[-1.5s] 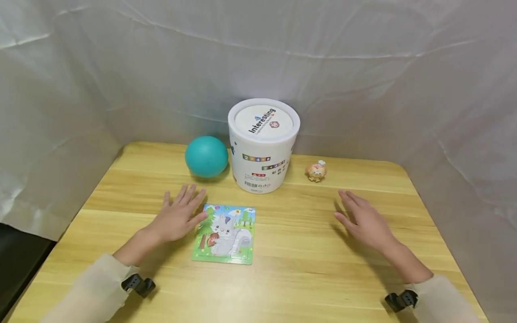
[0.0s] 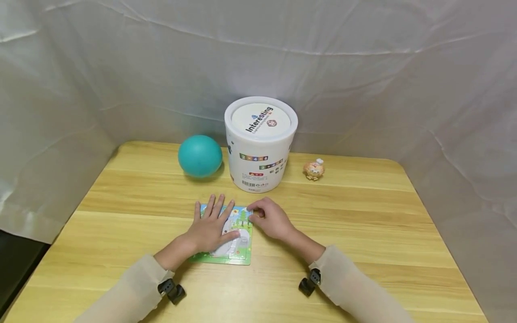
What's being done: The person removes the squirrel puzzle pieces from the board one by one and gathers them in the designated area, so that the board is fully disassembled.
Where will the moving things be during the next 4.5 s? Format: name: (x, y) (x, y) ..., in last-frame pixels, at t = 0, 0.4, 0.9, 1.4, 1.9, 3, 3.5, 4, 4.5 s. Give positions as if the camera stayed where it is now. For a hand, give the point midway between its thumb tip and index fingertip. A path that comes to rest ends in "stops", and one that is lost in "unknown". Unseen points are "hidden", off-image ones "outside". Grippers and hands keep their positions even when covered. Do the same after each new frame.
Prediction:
puzzle piece with small trees and sun: (243, 218) (243, 218) (243, 218) (242, 217) (243, 216) (315, 207) (340, 212) (343, 214) (343, 215)
right hand: (250, 214) (249, 213) (248, 211) (247, 210) (249, 206) (322, 198) (344, 202) (347, 205) (347, 208)

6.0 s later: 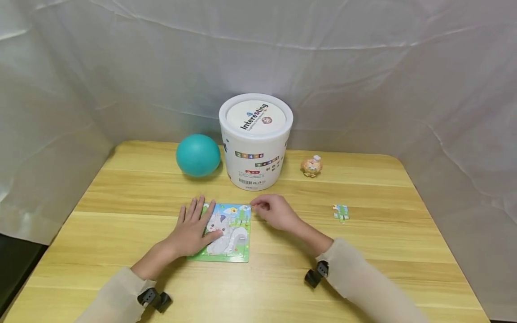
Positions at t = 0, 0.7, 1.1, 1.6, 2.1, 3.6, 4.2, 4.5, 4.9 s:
puzzle piece with blue sky: (225, 214) (225, 214) (225, 214) (225, 214) (225, 213) (235, 207) (280, 201) (303, 199) (318, 205)
right hand: (254, 208) (238, 213) (236, 215) (235, 215) (235, 214) (248, 206) (293, 201) (315, 199) (329, 204)

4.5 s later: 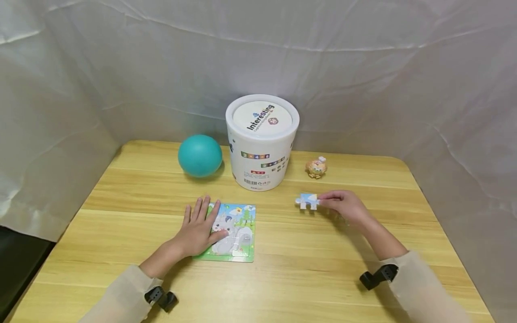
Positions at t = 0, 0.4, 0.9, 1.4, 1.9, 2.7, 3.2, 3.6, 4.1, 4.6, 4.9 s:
puzzle piece with blue sky: (308, 200) (323, 206) (320, 211) stops
right hand: (319, 200) (334, 205) (334, 206) (315, 200) (265, 207) (226, 214) (223, 219) stops

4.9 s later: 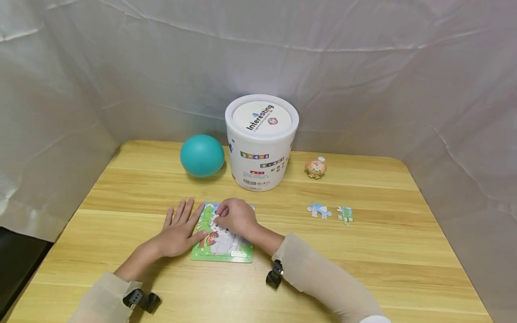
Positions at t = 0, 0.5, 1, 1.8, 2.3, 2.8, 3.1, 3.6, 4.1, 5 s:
puzzle piece with large green treetop: (211, 214) (215, 211) (251, 204) (295, 205) stops
right hand: (218, 218) (224, 212) (258, 206) (302, 207) (301, 207) (281, 207) (266, 212) (249, 223) stops

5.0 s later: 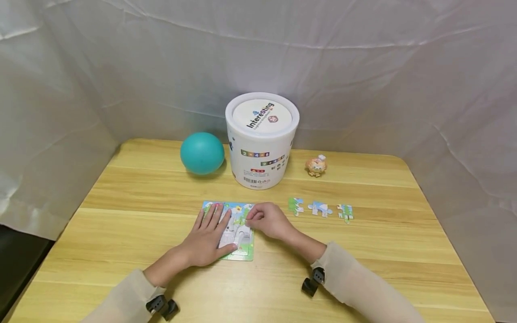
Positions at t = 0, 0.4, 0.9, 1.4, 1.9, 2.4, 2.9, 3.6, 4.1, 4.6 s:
puzzle piece with squirrel tail: (242, 230) (251, 224) (289, 217) (326, 221) (349, 232) stops
right hand: (248, 222) (258, 216) (297, 208) (334, 213) (357, 224) (357, 228) (357, 229) (340, 218) (294, 208) (254, 211)

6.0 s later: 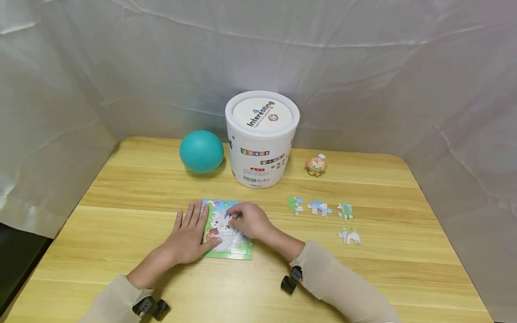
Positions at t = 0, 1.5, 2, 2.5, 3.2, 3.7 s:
puzzle piece with gray squirrel face: (225, 229) (224, 228) (226, 226) (264, 221) (316, 226) (324, 233)
right hand: (229, 218) (229, 216) (231, 213) (267, 209) (321, 215) (328, 222)

